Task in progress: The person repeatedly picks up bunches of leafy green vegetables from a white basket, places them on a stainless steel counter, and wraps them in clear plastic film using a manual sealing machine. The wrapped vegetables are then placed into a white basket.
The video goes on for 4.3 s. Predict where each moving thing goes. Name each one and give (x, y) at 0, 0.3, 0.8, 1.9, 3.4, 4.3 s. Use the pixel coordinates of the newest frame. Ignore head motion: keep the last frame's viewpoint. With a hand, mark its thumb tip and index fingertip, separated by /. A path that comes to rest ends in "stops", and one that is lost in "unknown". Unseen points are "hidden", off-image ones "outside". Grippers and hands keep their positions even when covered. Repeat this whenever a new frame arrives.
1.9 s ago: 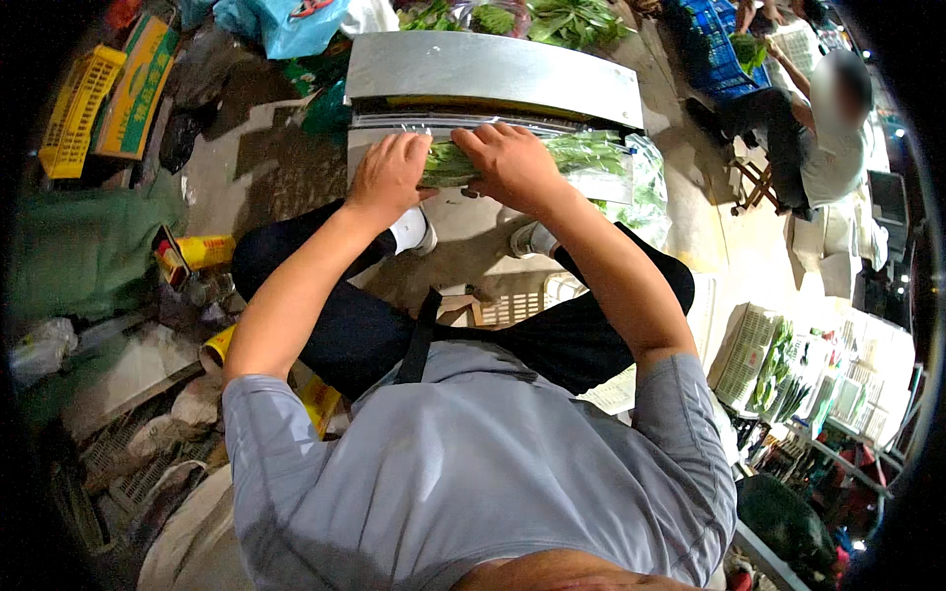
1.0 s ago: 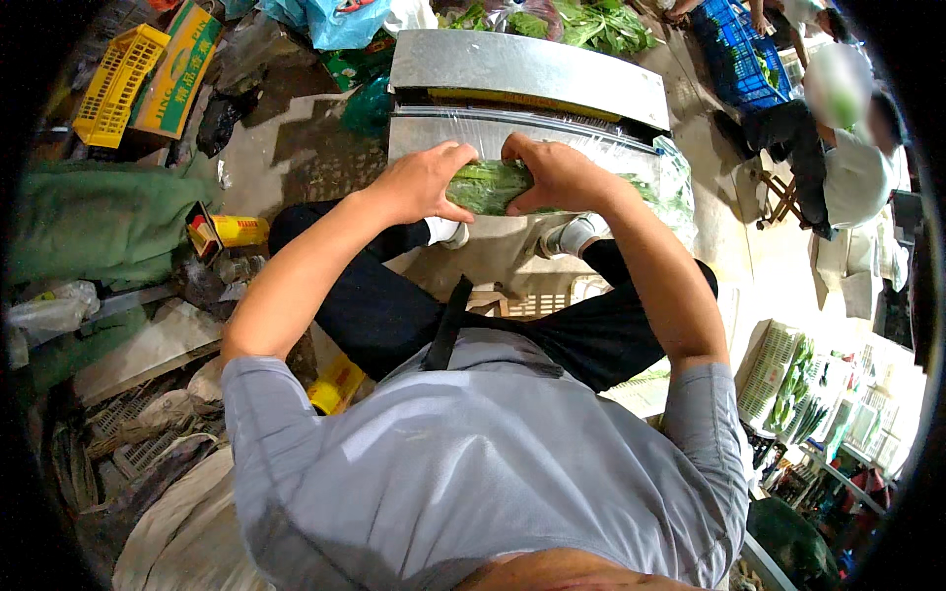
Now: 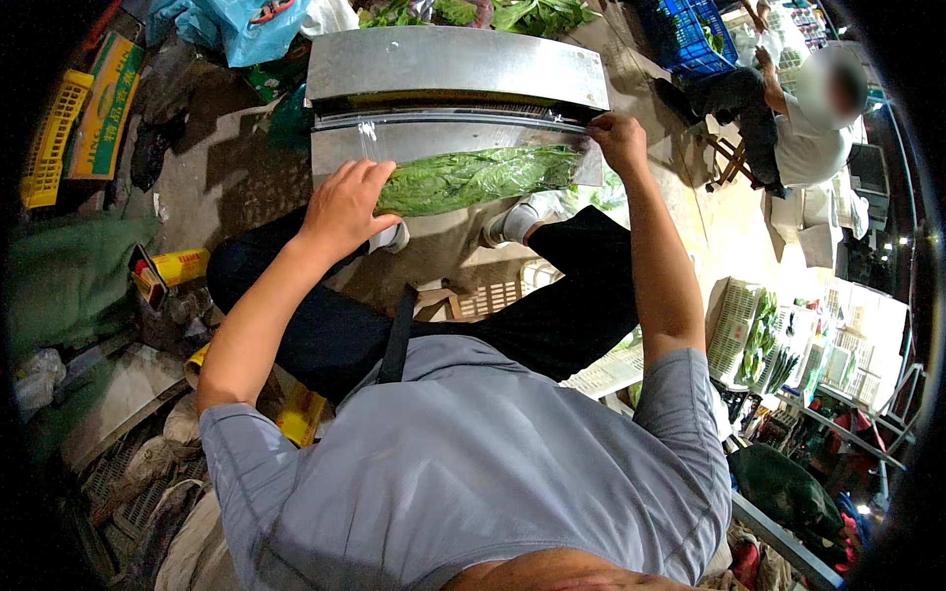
film-wrapped bunch of leafy greens: (473, 179) (467, 178) (466, 171) (473, 156) (638, 335) (641, 327)
small blue sliding film cutter: (590, 130) (536, 117) (313, 127) hidden (327, 122) (327, 122)
left hand: (390, 217)/(391, 165) (399, 213)/(395, 164) (405, 208)/(395, 165) (376, 210)/(395, 214) (614, 186)/(613, 143) (494, 204)/(508, 185)
right hand: (591, 128)/(591, 124) (536, 119)/(539, 117) (313, 145)/(318, 130) (591, 91)/(601, 50) (605, 330)/(602, 338) (611, 272)/(615, 267)

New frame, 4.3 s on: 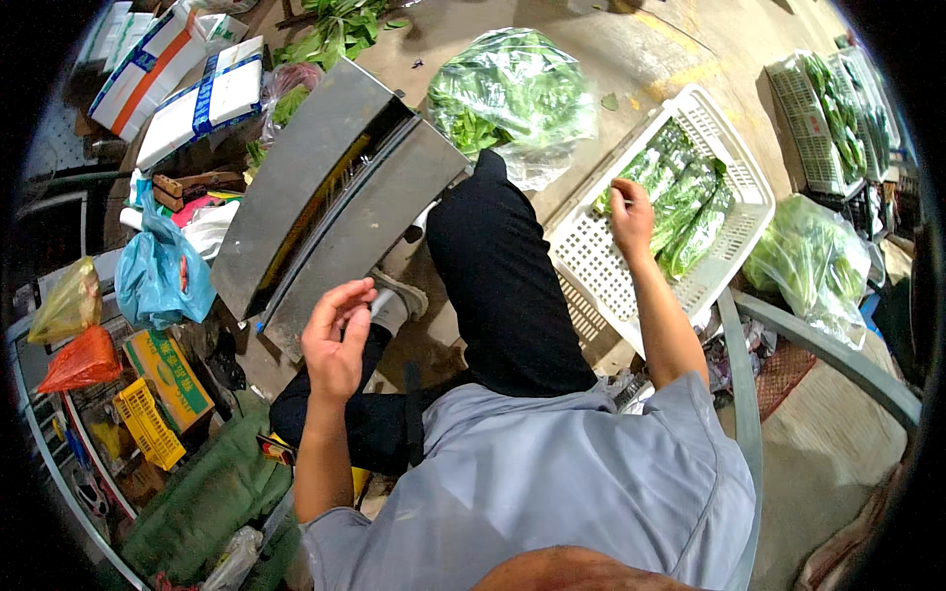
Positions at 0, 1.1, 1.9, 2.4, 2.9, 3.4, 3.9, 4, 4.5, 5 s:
clear plastic cling film: hidden hidden (321, 234) (338, 262) (372, 242) hidden hidden hidden hidden hidden
left hand: (362, 311)/(361, 284) (400, 327)/(396, 311) (260, 296)/(275, 288) (265, 333)/(281, 326) (337, 331)/(351, 326) (384, 340)/(391, 336) (411, 362)/(415, 357) (407, 358)/(412, 353) (409, 350)/(415, 349) (411, 364)/(414, 358)
right hand: (614, 191)/(615, 181) (502, 159)/(518, 151) (366, 158)/(372, 159) (418, 154)/(426, 171) (500, 219)/(496, 200) (513, 152)/(510, 148) (481, 172)/(485, 174) (477, 168)/(481, 173) (468, 163)/(479, 169) (457, 155)/(491, 145)

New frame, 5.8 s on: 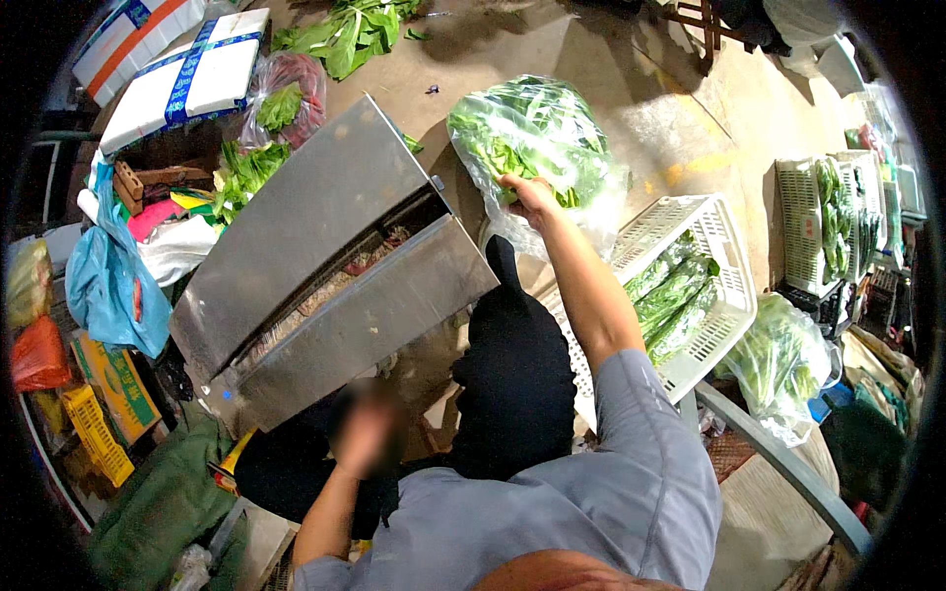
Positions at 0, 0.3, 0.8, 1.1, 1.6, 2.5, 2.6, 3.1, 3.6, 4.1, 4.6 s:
bunch of long green lettuce: (507, 160) (542, 170) (595, 225) (640, 263) (428, 121) (226, 122) (237, 113) (232, 156) (219, 180) (292, 102) (507, 90)
left hand: (386, 420)/(388, 408) (387, 410)/(388, 403) (393, 409)/(397, 396) (417, 428)/(421, 407) (483, 380)/(521, 259) (173, 283)/(253, 145) (183, 266)/(253, 141) (145, 333)/(229, 165) (201, 301)/(235, 221) (222, 301)/(291, 213) (467, 324)/(419, 199)
right hand: (499, 177)/(503, 185) (551, 190)/(546, 194) (634, 268)/(621, 268) (683, 336)/(662, 328) (506, 392)/(564, 325) (424, 271)/(427, 229) (422, 271)/(418, 217) (425, 299)/(421, 250) (396, 368)/(389, 312) (439, 353)/(501, 172) (580, 264)/(484, 162)

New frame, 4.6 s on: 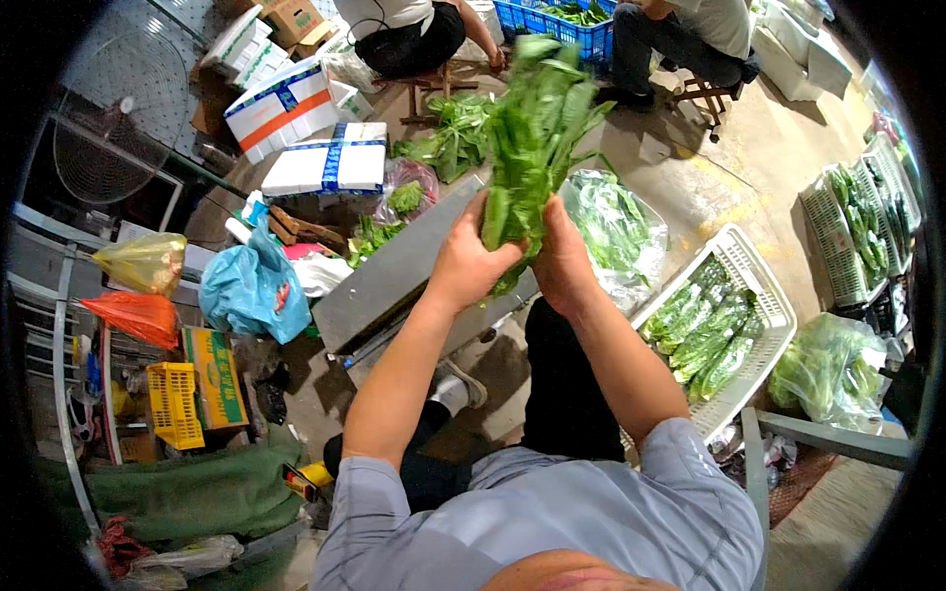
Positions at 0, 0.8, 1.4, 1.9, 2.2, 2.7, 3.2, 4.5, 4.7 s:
bunch of long green lettuce: (532, 155) (640, 220) (635, 224) (622, 208) (592, 172) (440, 224) (421, 251) (408, 260) (404, 262)
left hand: (522, 240)/(502, 194) (581, 269)/(569, 246) (593, 278)/(571, 248) (582, 303)/(525, 238) (497, 284)/(465, 228) (359, 297)/(350, 264) (350, 315)/(343, 286) (335, 316)/(325, 292) (330, 319)/(315, 297)
right hand: (556, 197)/(531, 191) (657, 228)/(605, 197) (643, 239)/(600, 217) (646, 239)/(594, 198) (602, 206)/(548, 185) (466, 226)/(444, 223) (430, 267)/(426, 270) (514, 238)/(510, 242) (548, 245)/(545, 248)

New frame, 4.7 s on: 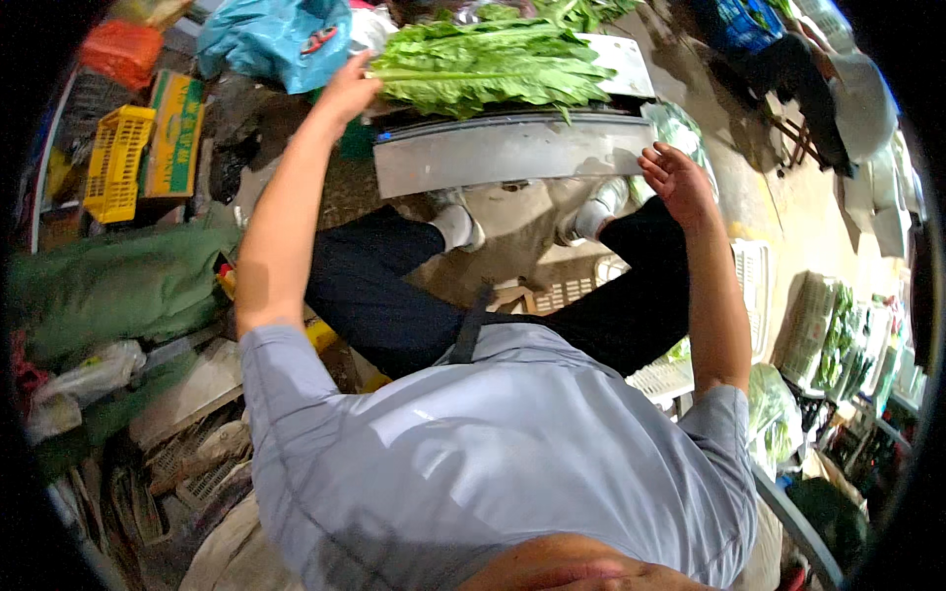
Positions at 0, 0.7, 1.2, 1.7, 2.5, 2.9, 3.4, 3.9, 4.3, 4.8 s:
bunch of long green lettuce: (488, 68) (487, 67) (487, 67) (487, 67) (487, 67) (487, 67) (496, 72) (499, 70) (496, 79) (470, 87)
clear plastic cling film: (525, 151) (521, 168) (517, 191) (515, 186) (501, 142) (489, 49) (497, 43) (501, 40) (495, 51) (505, 61)
left hand: (378, 82)/(367, 53) (437, 207)/(428, 194) (429, 215)/(432, 216) (432, 211)/(427, 217) (359, 132)/(363, 120) (381, 26)/(383, 24) (429, 65)/(405, 49) (428, 115)/(404, 36) (421, 118)/(411, 38) (409, 113)/(414, 47)
right hand: (664, 144)/(653, 144) (614, 176)/(606, 175) (620, 182)/(613, 187) (622, 189)/(623, 194) (694, 115)/(686, 112) (618, 1)/(613, 1) (574, 27)/(573, 26) (571, 33)/(577, 36) (492, 55)/outside (463, 88)/(438, 45)

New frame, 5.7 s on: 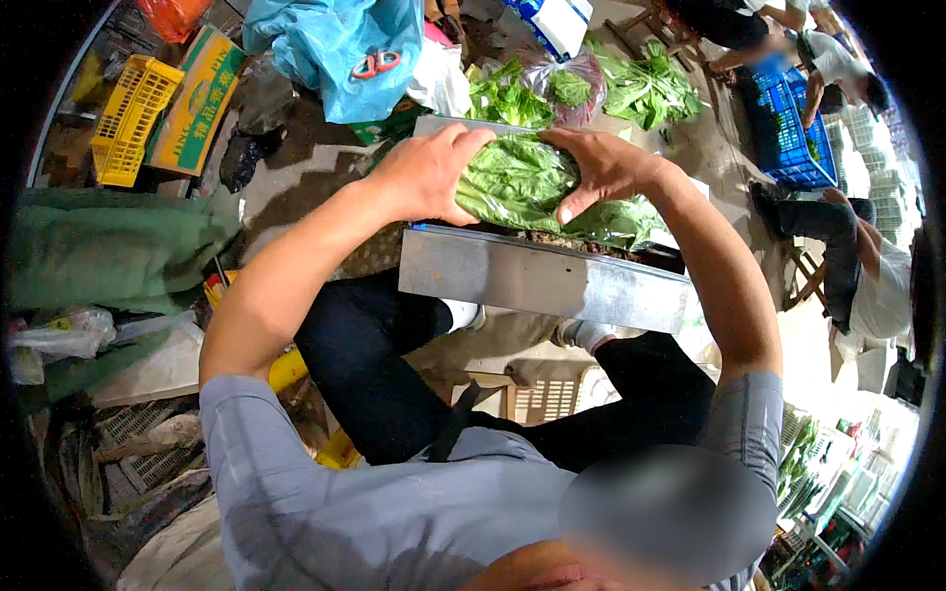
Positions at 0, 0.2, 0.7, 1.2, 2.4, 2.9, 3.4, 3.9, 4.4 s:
bunch of long green lettuce: (544, 188) (543, 187) (565, 204) (548, 353) (527, 393) (523, 381) (520, 354) (534, 338) (553, 326)
clear plastic cling film: (544, 183) (543, 186) (566, 236) (559, 471) (523, 350) (527, 340) (528, 317) (535, 284) (542, 284)
left hand: (468, 207)/(487, 132) (470, 217)/(492, 139) (467, 260)/(509, 171) (408, 473)/(474, 436) (447, 432)/(472, 381) (459, 415)/(469, 379) (466, 378)/(452, 307) (454, 356)/(472, 320) (454, 357)/(471, 301)
right hand: (563, 224)/(536, 137) (564, 234)/(544, 154) (589, 306)/(569, 184) (613, 553)/(591, 372) (563, 432)/(584, 371) (483, 428)/(476, 386) (498, 396)/(485, 349) (492, 367)/(489, 315) (486, 379)/(477, 315)

